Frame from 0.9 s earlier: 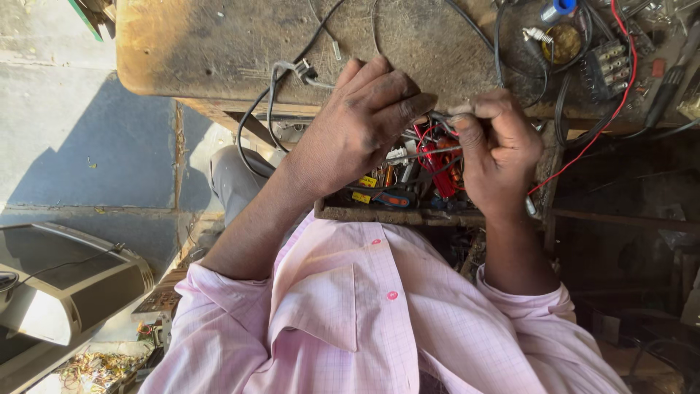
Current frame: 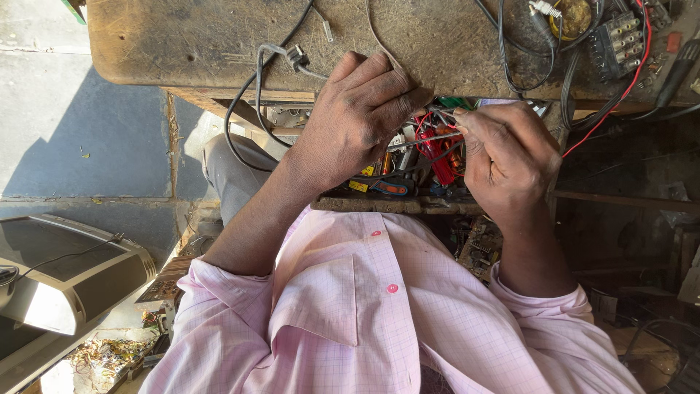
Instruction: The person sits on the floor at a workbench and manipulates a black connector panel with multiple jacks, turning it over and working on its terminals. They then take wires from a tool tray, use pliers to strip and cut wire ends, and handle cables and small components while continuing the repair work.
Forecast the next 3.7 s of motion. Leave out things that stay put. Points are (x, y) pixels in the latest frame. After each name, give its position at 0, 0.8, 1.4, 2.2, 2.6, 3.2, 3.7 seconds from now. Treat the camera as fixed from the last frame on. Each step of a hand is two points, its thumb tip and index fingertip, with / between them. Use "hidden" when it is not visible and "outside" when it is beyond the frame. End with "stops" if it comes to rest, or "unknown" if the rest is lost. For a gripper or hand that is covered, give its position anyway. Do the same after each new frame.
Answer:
grey power cable with plug: (310, 73) (331, 81) (322, 74) (340, 100) (339, 103) (332, 102) (360, 117)
left hand: (399, 132)/(430, 90) (419, 141)/(437, 118) (403, 129)/(409, 116) (406, 160)/(417, 150) (400, 159)/(413, 151) (420, 146)/(427, 105) (429, 228)/(436, 93)
right hand: (465, 119)/(465, 111) (461, 130)/(454, 130) (449, 134)/(447, 128) (450, 150)/(446, 151) (434, 153)/(432, 150) (434, 145)/(437, 137) (445, 129)/(443, 121)

